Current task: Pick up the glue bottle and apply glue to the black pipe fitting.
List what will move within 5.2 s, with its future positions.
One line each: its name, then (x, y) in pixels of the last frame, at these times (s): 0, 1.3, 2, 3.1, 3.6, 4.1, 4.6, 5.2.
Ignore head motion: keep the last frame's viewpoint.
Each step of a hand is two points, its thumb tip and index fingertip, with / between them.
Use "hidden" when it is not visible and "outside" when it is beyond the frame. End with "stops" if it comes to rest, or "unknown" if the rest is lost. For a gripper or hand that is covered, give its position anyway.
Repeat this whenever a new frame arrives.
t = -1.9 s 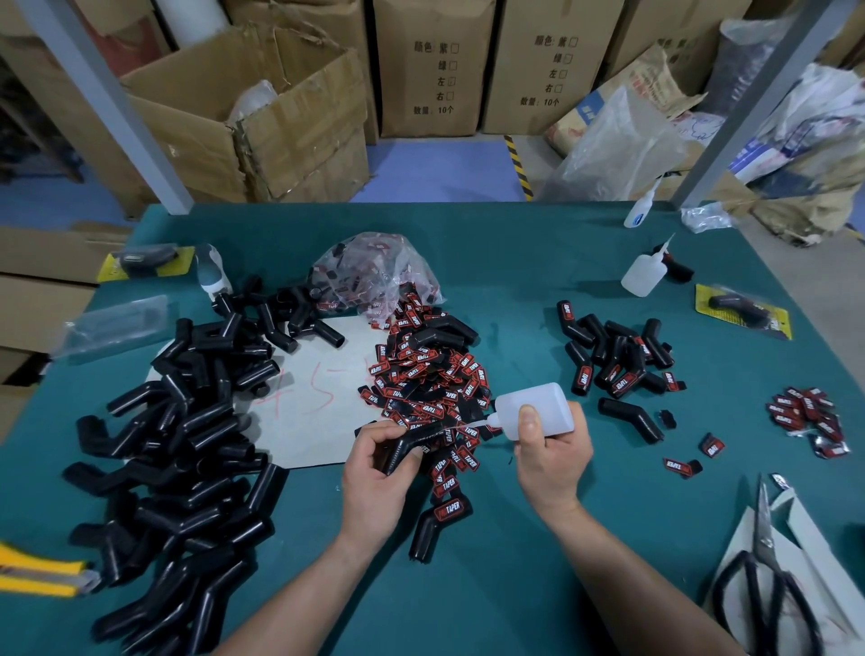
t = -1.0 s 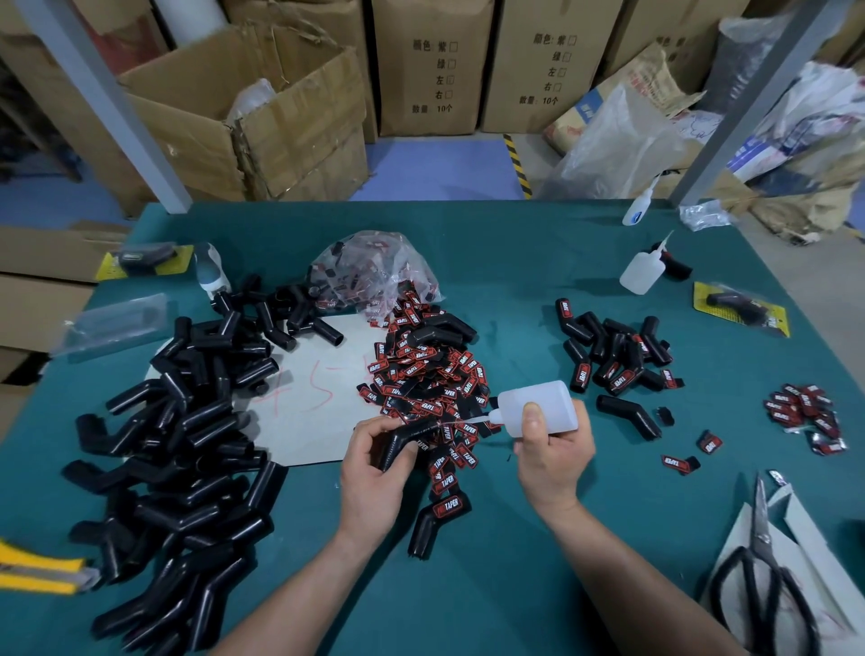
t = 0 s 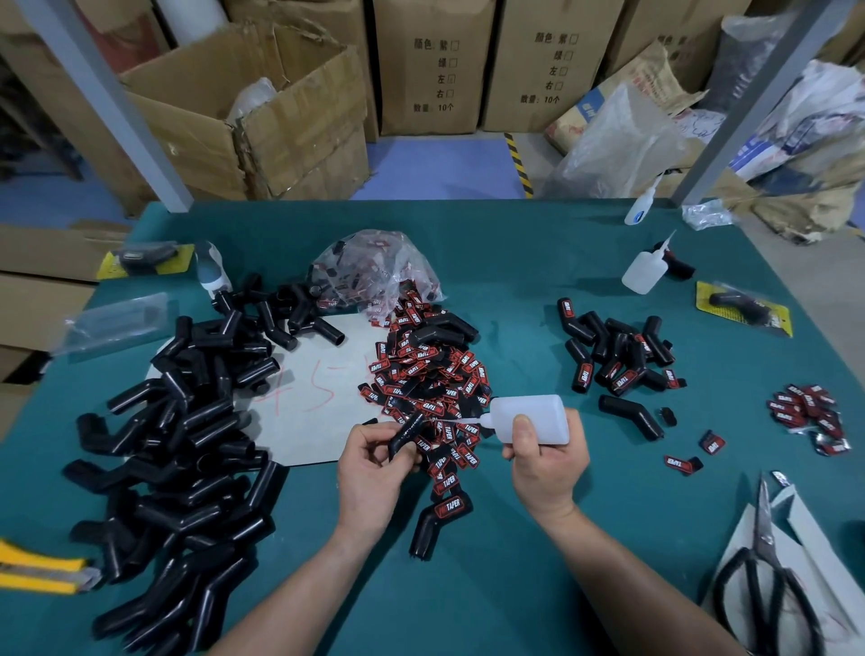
white plastic glue bottle: (527, 419) (524, 422) (522, 421) (521, 420) (521, 421) (517, 424) (509, 431) (513, 429)
right hand: (518, 413)/(532, 414) (515, 415)/(528, 415) (512, 413)/(528, 419) (511, 414)/(529, 423) (510, 416)/(524, 417) (507, 416)/(521, 419) (499, 419)/(518, 429) (501, 423)/(522, 430)

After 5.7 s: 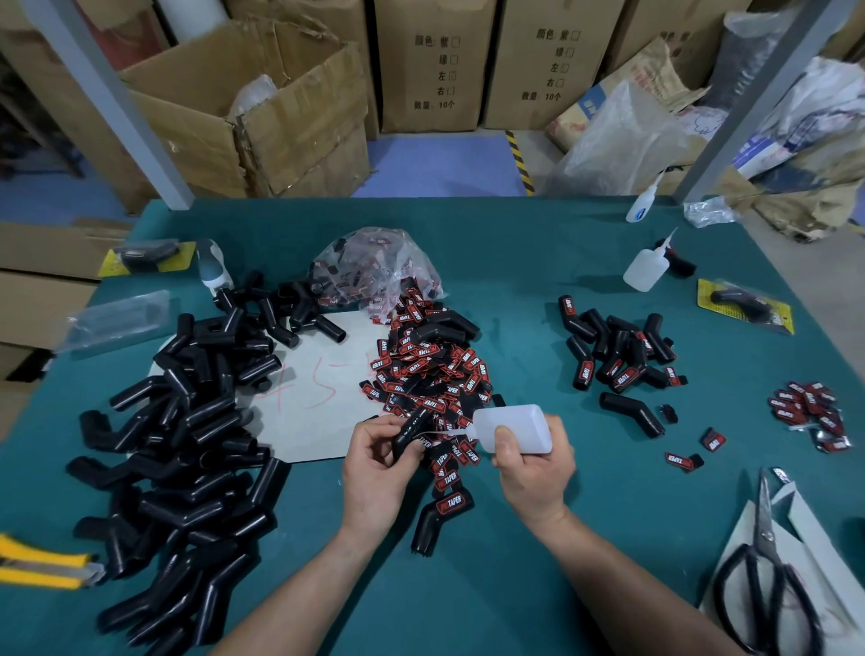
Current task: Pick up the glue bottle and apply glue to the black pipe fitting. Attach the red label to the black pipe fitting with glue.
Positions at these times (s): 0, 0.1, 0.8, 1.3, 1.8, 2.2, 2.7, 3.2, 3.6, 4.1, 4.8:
white plastic glue bottle: (511, 429) (519, 422) (541, 391) (521, 373) stops
black angled pipe fitting: (409, 431) (410, 432) (404, 431) (393, 424) (392, 422) (374, 415) (383, 414) (388, 419) (397, 432) stops
left hand: (417, 448)/(398, 434) (417, 448)/(398, 434) (411, 445)/(397, 430) (400, 435)/(389, 414) (398, 433)/(387, 413) (375, 424)/(367, 405) (385, 420)/(376, 399) (395, 423)/(382, 404) (408, 436)/(394, 416) (404, 441)/(389, 417) (403, 435)/(388, 407)
right hand: (499, 423)/(518, 427) (509, 416)/(523, 417) (533, 392)/(542, 386) (511, 382)/(524, 368) (502, 404)/(501, 404) (452, 427)/(449, 412) (437, 412)/(433, 392) (451, 414)/(443, 403) (452, 404)/(449, 393) (447, 414)/(446, 409) (440, 420)/(440, 406)

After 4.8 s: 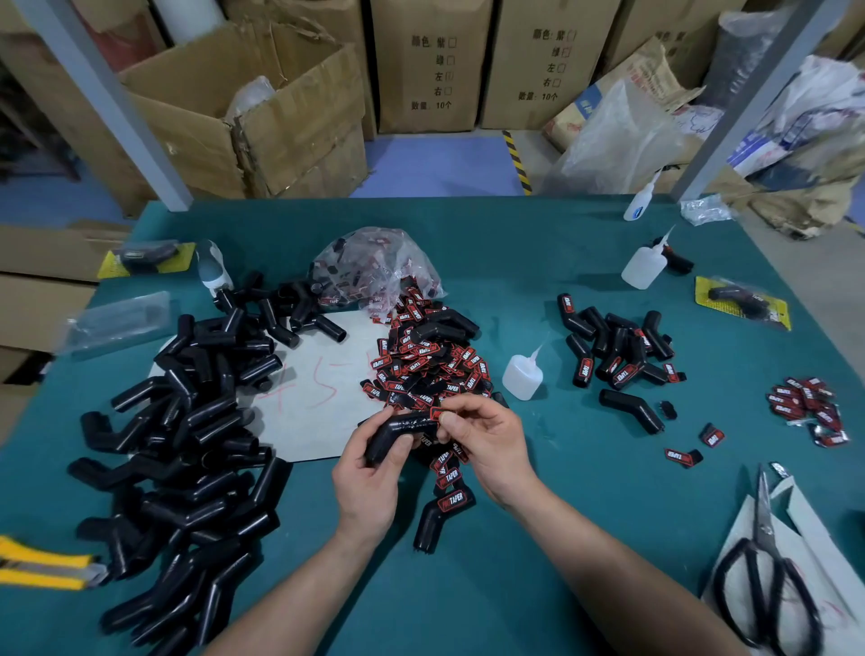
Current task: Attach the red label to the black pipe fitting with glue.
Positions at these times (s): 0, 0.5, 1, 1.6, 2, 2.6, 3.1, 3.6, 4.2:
small red label: (437, 414) (436, 415) (438, 410) (441, 405) (434, 416) (436, 414) (421, 430) stops
left hand: (405, 433)/(389, 406) (403, 438)/(389, 414) (405, 438)/(391, 414) (411, 437)/(397, 408) (408, 436)/(394, 406) (407, 441)/(399, 412) (415, 436)/(402, 408) (413, 438)/(403, 408) (414, 441)/(405, 415)
right hand: (441, 417)/(441, 403) (443, 419)/(443, 404) (443, 415)/(443, 405) (449, 406)/(446, 395) (442, 413)/(442, 405) (446, 409)/(443, 405) (430, 427)/(427, 423) stops

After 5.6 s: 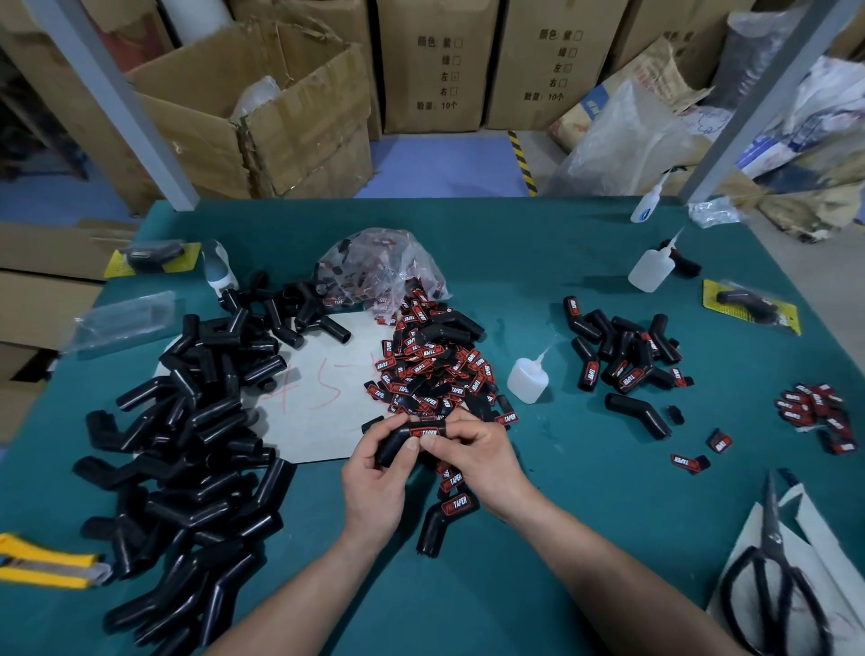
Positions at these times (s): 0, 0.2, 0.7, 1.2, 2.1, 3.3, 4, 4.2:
small red label: (424, 433) (425, 434) (434, 434) (439, 435) (422, 433) (435, 440) stops
left hand: (414, 439)/(404, 413) (413, 438)/(404, 414) (412, 443)/(410, 414) (420, 447)/(417, 414) (411, 441)/(404, 421) (419, 446)/(413, 420) (420, 449)/(416, 429) (420, 447)/(415, 428)
right hand: (421, 437)/(432, 454) (422, 439)/(431, 453) (422, 442)/(423, 439) (425, 441)/(424, 432) (428, 437)/(429, 445) (423, 444)/(424, 442) (423, 447)/(419, 437) (422, 447)/(418, 438)

